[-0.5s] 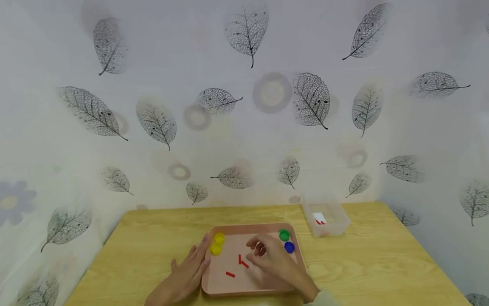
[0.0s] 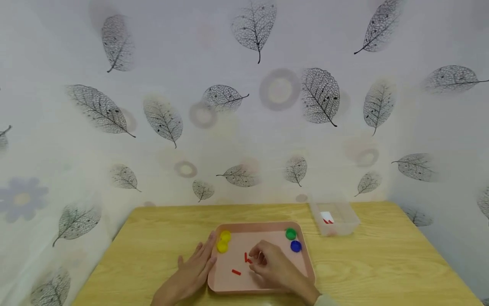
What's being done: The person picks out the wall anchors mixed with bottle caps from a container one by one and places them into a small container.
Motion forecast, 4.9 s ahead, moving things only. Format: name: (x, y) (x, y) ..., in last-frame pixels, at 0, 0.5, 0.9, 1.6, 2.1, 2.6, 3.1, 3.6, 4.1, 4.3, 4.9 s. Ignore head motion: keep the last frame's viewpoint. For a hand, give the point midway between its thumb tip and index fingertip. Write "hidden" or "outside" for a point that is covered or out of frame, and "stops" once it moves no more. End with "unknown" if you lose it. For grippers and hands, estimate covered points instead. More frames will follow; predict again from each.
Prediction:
red wall anchor: (249, 261) (250, 262) (250, 265) (249, 264) (252, 256) (260, 246) (269, 239) (282, 228) (296, 220) (302, 217) (317, 212)
right hand: (249, 263) (250, 266) (251, 268) (249, 267) (254, 259) (262, 249) (271, 241) (283, 232) (298, 224) (304, 221) (319, 216)

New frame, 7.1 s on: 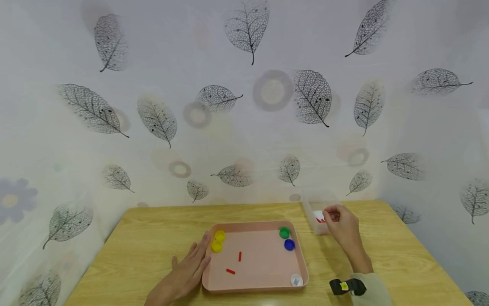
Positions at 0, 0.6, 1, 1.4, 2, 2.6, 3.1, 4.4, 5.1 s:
right hand: (326, 213) (314, 211) (303, 214) (291, 217) (273, 227) (257, 238) (247, 247) (240, 258) (240, 260)

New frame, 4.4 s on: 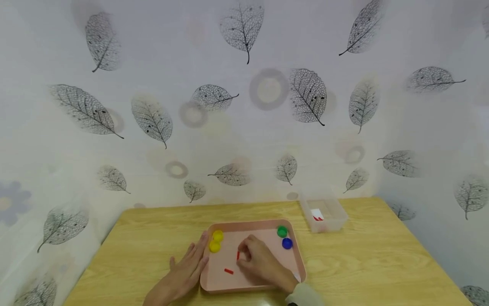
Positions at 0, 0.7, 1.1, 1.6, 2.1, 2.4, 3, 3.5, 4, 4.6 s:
red wall anchor: (238, 255) (239, 255) (241, 253) (246, 247) (259, 235) (264, 231) (275, 221) (288, 215) (300, 210) (312, 208)
right hand: (238, 258) (237, 260) (240, 257) (244, 250) (258, 238) (262, 235) (274, 225) (287, 217) (299, 213) (313, 211)

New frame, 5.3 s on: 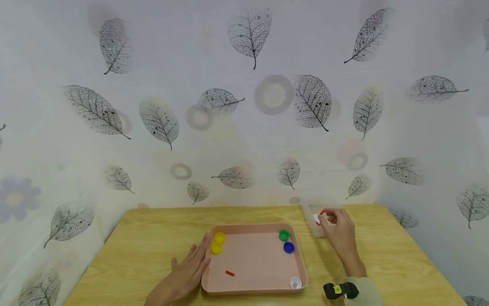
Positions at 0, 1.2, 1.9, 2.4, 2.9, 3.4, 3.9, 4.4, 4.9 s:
right hand: (322, 215) (321, 214) (304, 212) (287, 218) (272, 226) (256, 238) (241, 251) (232, 267) (232, 275)

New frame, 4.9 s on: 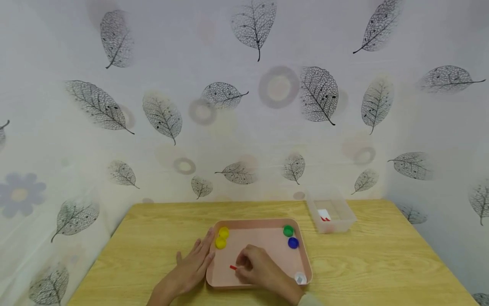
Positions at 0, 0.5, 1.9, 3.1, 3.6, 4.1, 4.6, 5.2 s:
red wall anchor: (234, 268) (234, 268) (236, 267) (253, 243) (264, 233) (278, 223) (299, 214) (320, 208)
right hand: (236, 270) (237, 272) (238, 269) (256, 246) (267, 236) (282, 227) (302, 218) (324, 214)

